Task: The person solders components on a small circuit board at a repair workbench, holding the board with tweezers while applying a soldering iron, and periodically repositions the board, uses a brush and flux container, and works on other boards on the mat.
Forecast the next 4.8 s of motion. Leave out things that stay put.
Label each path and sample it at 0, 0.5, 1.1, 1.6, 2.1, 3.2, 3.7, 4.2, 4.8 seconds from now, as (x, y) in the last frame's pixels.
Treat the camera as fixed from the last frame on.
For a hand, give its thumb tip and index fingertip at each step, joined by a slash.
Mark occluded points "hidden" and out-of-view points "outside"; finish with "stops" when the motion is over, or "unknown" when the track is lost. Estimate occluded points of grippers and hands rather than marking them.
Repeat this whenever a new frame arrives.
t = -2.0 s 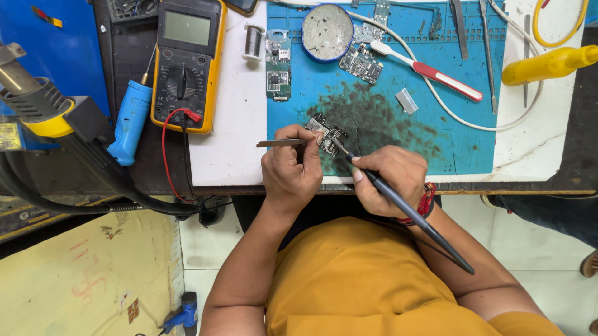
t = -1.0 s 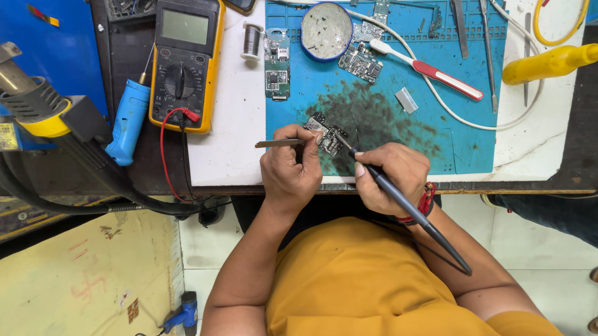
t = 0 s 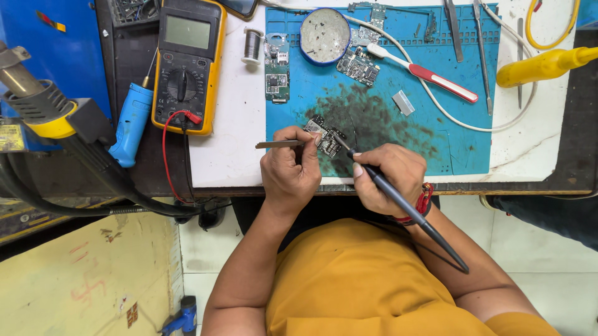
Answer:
flat metal tweezers: (282, 144) (281, 137) (277, 129) (280, 129) (268, 139) (290, 147) (291, 148) (290, 148) (275, 150)
dark-handled soldering iron: (389, 190) (386, 184) (382, 168) (354, 152) (378, 175) (396, 166) (397, 170) (395, 171) (383, 174)
left hand: (319, 136)/(305, 136) (314, 130)/(301, 131) (312, 122)/(299, 121) (311, 125)/(300, 123) (301, 131)/(293, 128) (320, 137)/(310, 135) (322, 138)/(312, 137) (320, 138)/(311, 136) (308, 139)/(299, 138)
right hand: (359, 164)/(361, 158) (356, 159)/(358, 152) (354, 143)/(356, 134) (339, 139)/(336, 111) (340, 149)/(349, 135) (363, 142)/(365, 141) (364, 145)/(366, 147) (361, 144)/(363, 146) (347, 148)/(351, 147)

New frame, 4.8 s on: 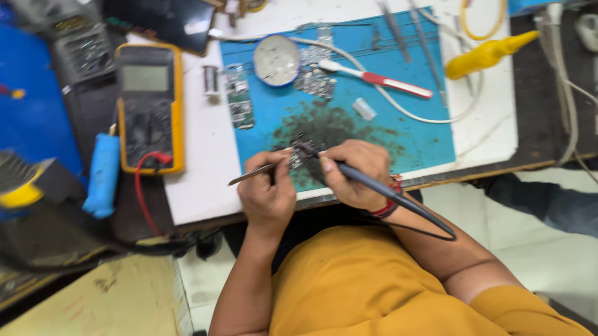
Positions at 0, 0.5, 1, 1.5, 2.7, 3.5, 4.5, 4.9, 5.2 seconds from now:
small black circuit board: (301, 152) (295, 154) (305, 150) (307, 150) (307, 150) (307, 151) (306, 149) (295, 146) (288, 132)
flat metal tweezers: (255, 173) (246, 174) (266, 169) (269, 169) (270, 171) (270, 171) (267, 168) (244, 161) (245, 149)
dark-handled soldering iron: (363, 178) (357, 183) (369, 174) (371, 174) (371, 177) (370, 177) (370, 175) (326, 154) (310, 143)
left hand: (286, 156)/(277, 156) (281, 157)/(271, 158) (294, 154)/(284, 154) (297, 154)/(287, 154) (298, 154)/(287, 154) (297, 154)/(287, 155) (296, 153)/(285, 153) (276, 144)/(265, 142) (277, 139)/(269, 134)
right hand: (324, 159)/(328, 157) (317, 161)/(320, 158) (331, 154)/(334, 154) (335, 154)/(338, 155) (334, 156)/(339, 156) (334, 154)/(337, 154) (334, 152)/(336, 151) (302, 154)/(306, 124) (309, 134)/(285, 118)

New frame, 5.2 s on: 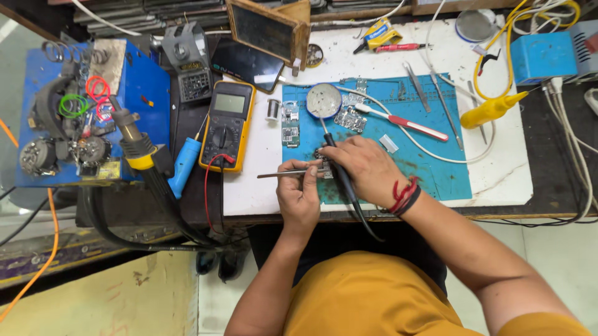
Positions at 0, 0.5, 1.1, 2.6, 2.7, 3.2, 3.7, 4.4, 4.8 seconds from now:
small black circuit board: (323, 163) (326, 154) (337, 154) (342, 161) stops
flat metal tweezers: (285, 174) (266, 176) (295, 115) (310, 124) stops
dark-handled soldering iron: (341, 175) (342, 165) (387, 140) (401, 182) stops
left hand: (313, 168)/(307, 163) (294, 167)/(284, 164) (317, 126)/(315, 120) (333, 144)/(324, 139) stops
right hand: (341, 167)/(322, 150) (324, 174)/(331, 144) (366, 133)/(375, 114) (365, 173)/(369, 170) stops

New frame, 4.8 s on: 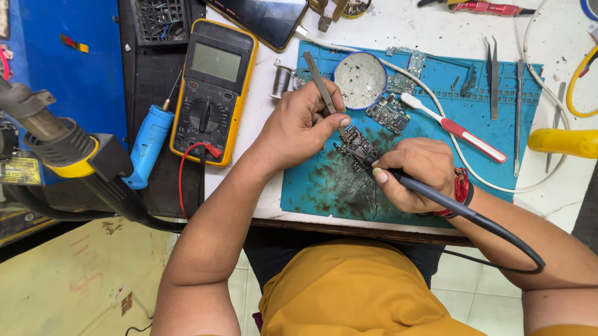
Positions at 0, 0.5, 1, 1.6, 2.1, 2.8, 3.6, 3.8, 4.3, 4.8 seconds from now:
flat metal tweezers: (323, 88) (322, 87) (322, 87) (322, 88) (318, 85) (318, 93) (332, 86) (342, 76) (336, 83) (328, 82)
dark-handled soldering iron: (420, 189) (420, 189) (419, 189) (418, 190) (397, 166) (378, 163) (436, 158) (452, 174) (437, 186) (434, 187)
left hand: (347, 118)/(337, 109) (347, 119)/(336, 111) (347, 119)/(337, 110) (347, 119)/(337, 110) (342, 118)/(334, 108) (342, 125)/(331, 119) (352, 112)/(343, 103) (361, 102)/(354, 91) (357, 111)/(350, 102) (354, 110)/(347, 95)
right hand: (377, 168)/(381, 164) (376, 169)/(380, 165) (376, 169)/(380, 166) (375, 170)/(379, 166) (362, 171)/(387, 137) (368, 148)/(368, 137) (406, 129)/(420, 112) (415, 151)/(416, 152) (396, 165)/(396, 165) (393, 166)/(395, 166)

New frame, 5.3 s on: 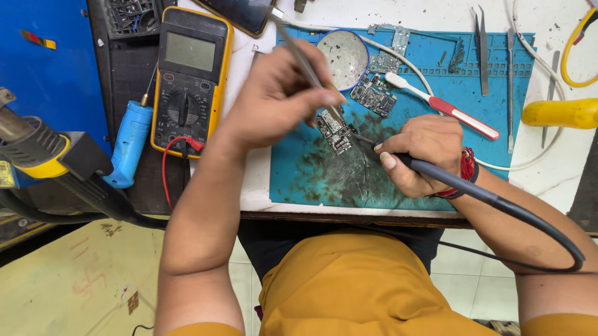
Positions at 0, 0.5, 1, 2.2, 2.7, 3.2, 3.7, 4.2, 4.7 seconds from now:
flat metal tweezers: (309, 71) (230, 36) (192, 37) (284, 70) (314, 81) (329, 80) stops
dark-handled soldering iron: (430, 171) (412, 170) (404, 172) (400, 158) (423, 168) (434, 162) stops
long green phone circuit board: (281, 63) (281, 63) (281, 63) (281, 41) (283, 53) stops
left hand: (333, 95)/(326, 77) (207, 29)/(220, 33) (170, 28)/(193, 29) (315, 82)/(308, 73) (341, 97)/(336, 89) (351, 98)/(347, 92) stops
right hand: (386, 151)/(383, 150) (377, 151)/(377, 142) (368, 151)/(362, 141) (365, 133)/(380, 115) (379, 146)/(381, 145) (386, 144)/(392, 145) stops

